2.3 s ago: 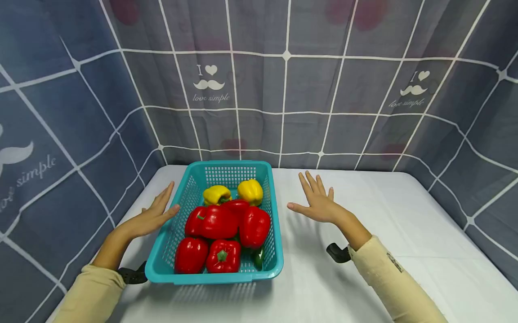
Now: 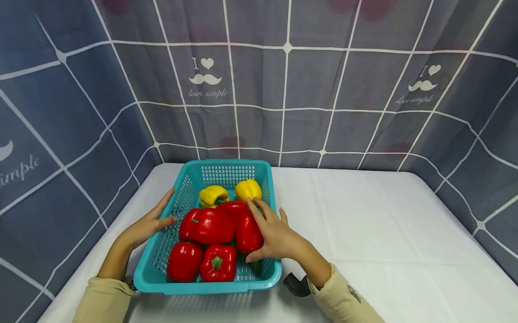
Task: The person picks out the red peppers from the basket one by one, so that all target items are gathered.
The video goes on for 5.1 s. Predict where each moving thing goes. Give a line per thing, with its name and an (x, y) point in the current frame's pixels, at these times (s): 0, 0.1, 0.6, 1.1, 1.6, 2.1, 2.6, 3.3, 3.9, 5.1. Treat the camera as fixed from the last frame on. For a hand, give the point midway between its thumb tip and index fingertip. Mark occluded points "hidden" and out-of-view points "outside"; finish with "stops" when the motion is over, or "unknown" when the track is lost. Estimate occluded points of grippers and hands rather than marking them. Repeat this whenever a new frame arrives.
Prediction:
red bell pepper: (250, 230) (250, 230) (249, 231) (250, 225) (256, 212) (268, 200) (278, 194) (289, 192) (292, 195) (291, 203)
right hand: (244, 230) (243, 230) (242, 228) (243, 223) (251, 212) (265, 200) (274, 194) (287, 191) (289, 194) (288, 202)

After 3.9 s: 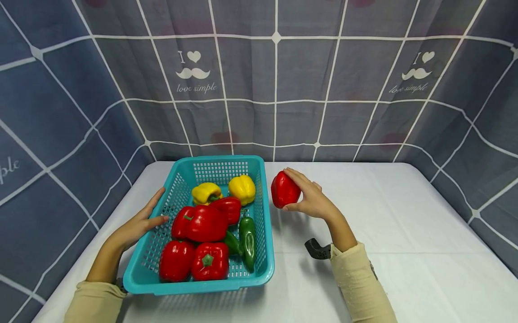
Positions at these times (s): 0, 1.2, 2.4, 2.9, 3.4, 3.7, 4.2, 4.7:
red bell pepper: (285, 190) (285, 198) (285, 201) (286, 202) (286, 202) (285, 202) (286, 203) (282, 200)
right hand: (282, 190) (282, 198) (281, 202) (283, 201) (284, 201) (285, 201) (286, 201) (285, 197)

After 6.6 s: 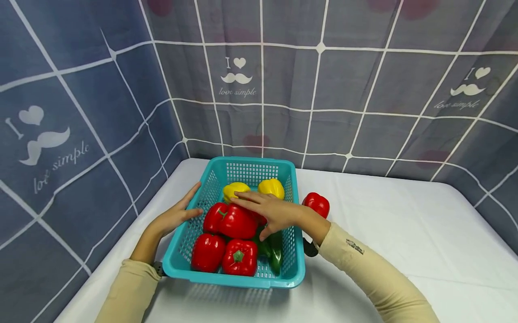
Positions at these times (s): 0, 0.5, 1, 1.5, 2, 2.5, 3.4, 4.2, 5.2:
red bell pepper: (240, 222) (240, 222) (242, 222) (244, 219) (252, 209) (269, 198) (311, 200) (339, 191) (352, 195)
right hand: (242, 222) (239, 222) (240, 223) (244, 218) (254, 208) (271, 197) (315, 198) (343, 191) (358, 196)

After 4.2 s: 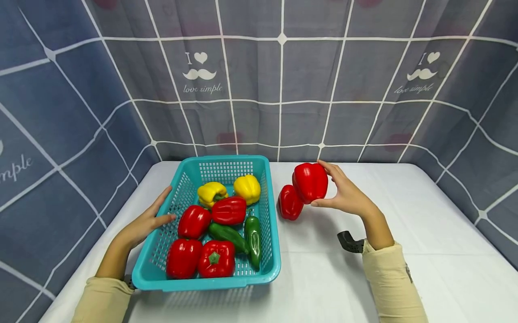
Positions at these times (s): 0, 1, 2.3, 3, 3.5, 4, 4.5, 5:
red bell pepper: (310, 182) (323, 185) (328, 192) (325, 197) (324, 199) stops
right hand: (314, 182) (328, 185) (332, 192) (328, 196) stops

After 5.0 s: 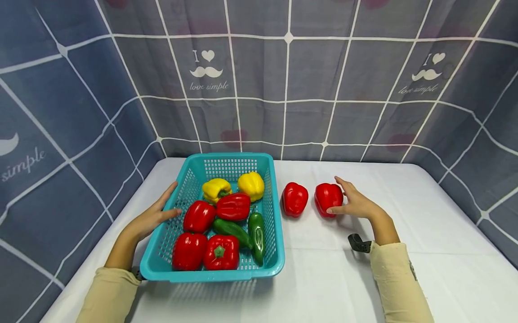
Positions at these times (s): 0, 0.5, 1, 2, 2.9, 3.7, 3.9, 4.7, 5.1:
right hand: (331, 195) (329, 191) (325, 187) (273, 205) (230, 245) (224, 257) (223, 254) (224, 241) (228, 239)

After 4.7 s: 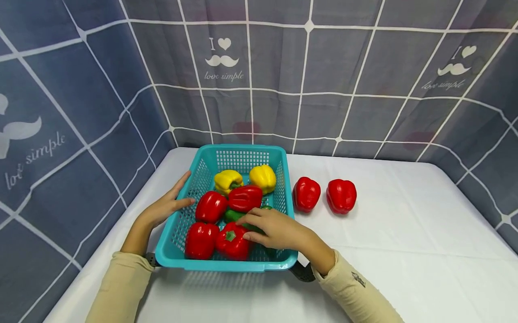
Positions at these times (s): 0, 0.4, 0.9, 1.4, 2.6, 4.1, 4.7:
red bell pepper: (234, 242) (235, 240) (236, 241) (235, 241) (234, 240) (234, 232) (236, 224)
right hand: (237, 234) (241, 232) (241, 239) (236, 245) (234, 243) (229, 235) (232, 227)

